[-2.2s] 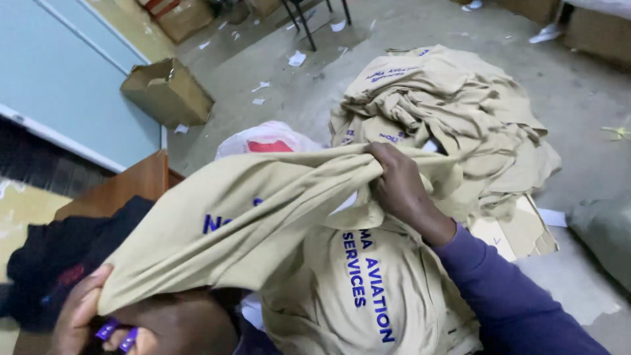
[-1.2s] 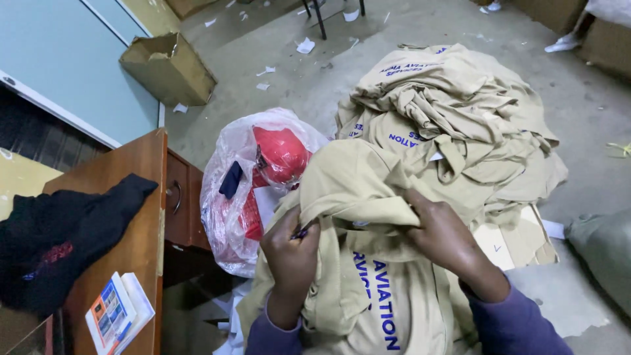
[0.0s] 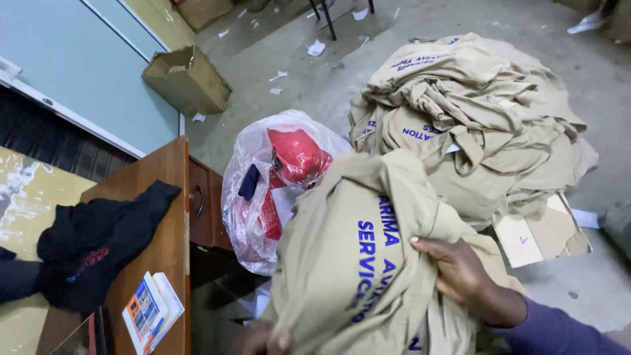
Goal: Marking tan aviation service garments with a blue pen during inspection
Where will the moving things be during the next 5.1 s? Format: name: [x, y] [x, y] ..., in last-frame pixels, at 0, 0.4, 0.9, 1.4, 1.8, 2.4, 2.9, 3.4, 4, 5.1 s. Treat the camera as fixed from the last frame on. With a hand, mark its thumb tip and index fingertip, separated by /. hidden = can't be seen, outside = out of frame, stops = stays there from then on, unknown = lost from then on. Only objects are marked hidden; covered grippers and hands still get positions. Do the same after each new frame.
tan shirt with blue lettering: [365, 247] [369, 262] [389, 262] [371, 261] [371, 259] [366, 253] [368, 256] stops
small blue-purple thread snips: hidden hidden hidden hidden hidden [351, 311] [360, 299] [364, 297] [366, 296] [366, 301]
left hand: [288, 313]/[288, 323] [368, 354]/outside outside/[399, 334] outside/[352, 334] outside/[407, 321] [360, 314]/[351, 290] [352, 307]/[355, 301] [363, 302]/[361, 294] [358, 302]/[362, 297] [360, 303]/[362, 300]
right hand: [413, 244]/[404, 236] [428, 302]/[402, 270] [448, 337]/[434, 302] [401, 305]/[385, 285] [404, 290]/[391, 283] [396, 283]/[383, 274] [396, 286]/[384, 279] [395, 288]/[381, 277] stops

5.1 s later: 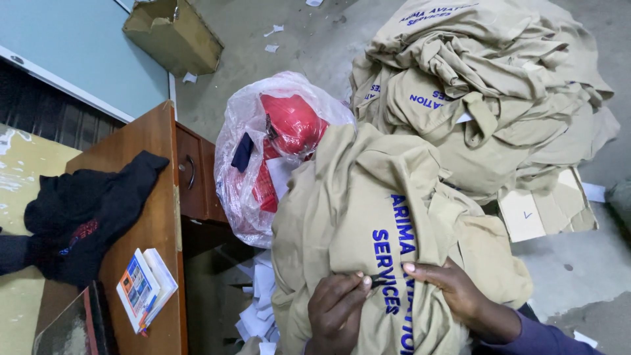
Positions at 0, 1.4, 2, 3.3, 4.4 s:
small blue-purple thread snips: [373, 283] [357, 291] [380, 288] [371, 308] [370, 308]
left hand: [366, 285]/[368, 282] [363, 295]/[362, 276] [381, 287]/[383, 280] [371, 315]/[374, 297] [369, 314]/[373, 297]
right hand: [402, 269]/[384, 254] [413, 284]/[393, 259] [414, 282]/[394, 256] [423, 287]/[400, 281] [421, 293]/[392, 277]

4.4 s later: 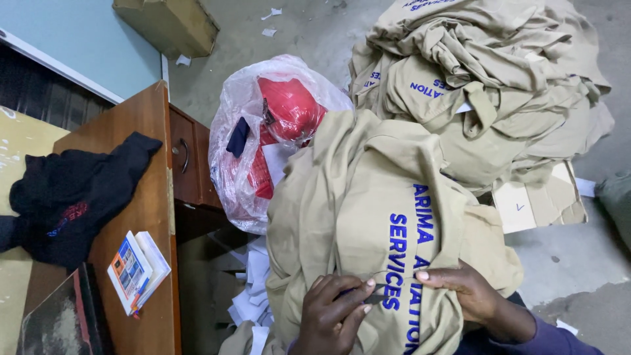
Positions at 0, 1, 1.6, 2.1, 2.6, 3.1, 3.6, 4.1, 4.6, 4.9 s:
small blue-purple thread snips: [369, 294] [370, 296] [369, 295] [371, 292] [365, 303] [366, 304] [370, 300] [394, 329] [403, 320] [382, 301]
left hand: [367, 300]/[372, 283] [376, 301]/[378, 283] [371, 301]/[374, 283] [373, 295]/[373, 281] [365, 309]/[370, 293] [367, 309]/[372, 295] [369, 303]/[372, 293] [401, 333]/[401, 310] [409, 328]/[406, 310] [388, 305]/[384, 289]
right hand: [418, 280]/[390, 264] [417, 279]/[390, 264] [417, 278]/[388, 264] [417, 282]/[390, 266] [421, 273]/[397, 268] [421, 274]/[401, 271] [419, 276]/[396, 268] [425, 325]/[399, 293] [408, 285]/[396, 253] [408, 286]/[392, 263]

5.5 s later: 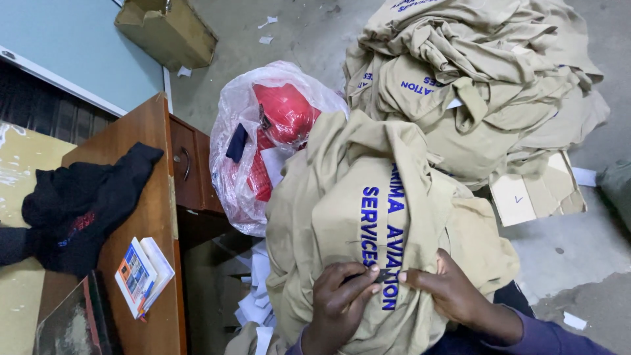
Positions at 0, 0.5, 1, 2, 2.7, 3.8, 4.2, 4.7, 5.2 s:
small blue-purple thread snips: [375, 277] [369, 272] [371, 272] [371, 251] [370, 252] [374, 236] [381, 236] [380, 233] [382, 226]
left hand: [379, 282]/[376, 270] [374, 275]/[371, 268] [374, 276]/[370, 266] [375, 258]/[372, 239] [374, 249]/[377, 242] [377, 242]/[376, 223] [384, 240]/[384, 225] [380, 238]/[384, 226] [382, 230]/[385, 220]
right hand: [396, 275]/[384, 251] [397, 277]/[383, 247] [400, 266]/[383, 240] [413, 240]/[398, 217] [411, 242]/[393, 218] [413, 250]/[394, 219] [411, 254]/[392, 231] [410, 256]/[396, 228] [415, 262]/[394, 234]

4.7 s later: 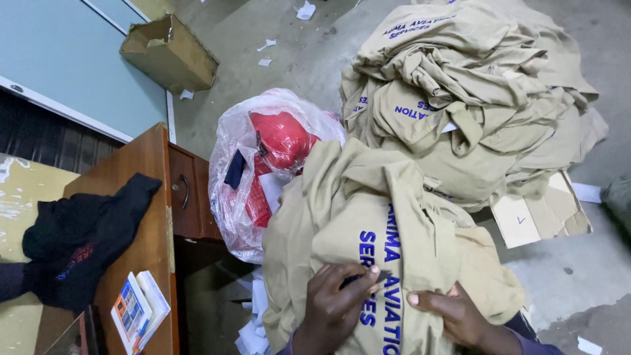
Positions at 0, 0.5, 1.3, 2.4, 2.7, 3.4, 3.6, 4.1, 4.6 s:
small blue-purple thread snips: [373, 278] [375, 270] [373, 274] [347, 321] [352, 298] [365, 242] [364, 239] stops
left hand: [374, 283]/[377, 271] [376, 274]/[377, 265] [377, 277]/[376, 266] [380, 336]/[388, 298] [331, 219]/[325, 187] [367, 253]/[350, 226] [364, 250]/[352, 223] [364, 250]/[352, 223] [361, 245]/[355, 221]
right hand: [407, 297]/[392, 265] [412, 304]/[390, 271] [413, 304]/[389, 270] [417, 230]/[402, 223] [405, 229]/[396, 210] [405, 235]/[379, 227] [406, 235]/[380, 231] [407, 237]/[381, 232] [407, 239]/[389, 229]

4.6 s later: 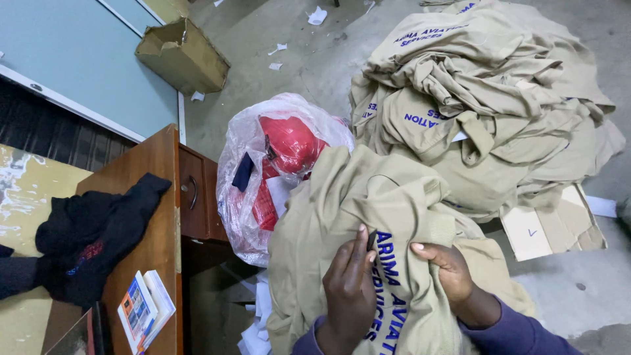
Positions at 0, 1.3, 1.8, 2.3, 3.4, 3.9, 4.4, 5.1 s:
tan shirt with blue lettering: [370, 251] [363, 240] [367, 240] [361, 235] [384, 235] stops
small blue-purple thread snips: [370, 246] hidden [301, 321] [353, 269] hidden hidden hidden hidden
tan shirt with blue lettering: [430, 134] [430, 134] [430, 134] [430, 134] [430, 134] [445, 138] [465, 205] [409, 205]
left hand: [368, 253]/[363, 228] [411, 350]/outside [315, 308]/[308, 277] [364, 262]/[377, 253] unknown
right hand: [415, 248]/[396, 237] [385, 317]/[376, 280] [406, 321]/[401, 294] [386, 316]/[374, 289] [481, 184]/[488, 199] [425, 158]/[427, 162] [511, 281]/[487, 272] [396, 310]/[389, 282]

